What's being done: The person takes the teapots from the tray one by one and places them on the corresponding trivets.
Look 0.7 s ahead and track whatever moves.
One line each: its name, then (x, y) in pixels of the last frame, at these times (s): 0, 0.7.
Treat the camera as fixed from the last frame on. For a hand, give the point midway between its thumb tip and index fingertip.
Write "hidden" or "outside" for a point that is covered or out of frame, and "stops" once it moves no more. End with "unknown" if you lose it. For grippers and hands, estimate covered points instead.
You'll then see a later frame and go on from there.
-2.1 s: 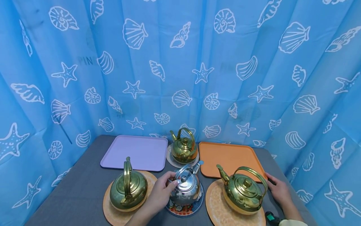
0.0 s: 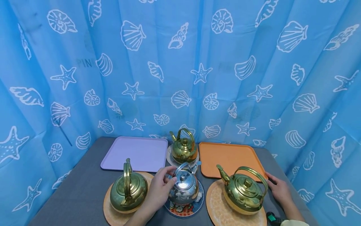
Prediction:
left hand: (180, 172) (174, 165)

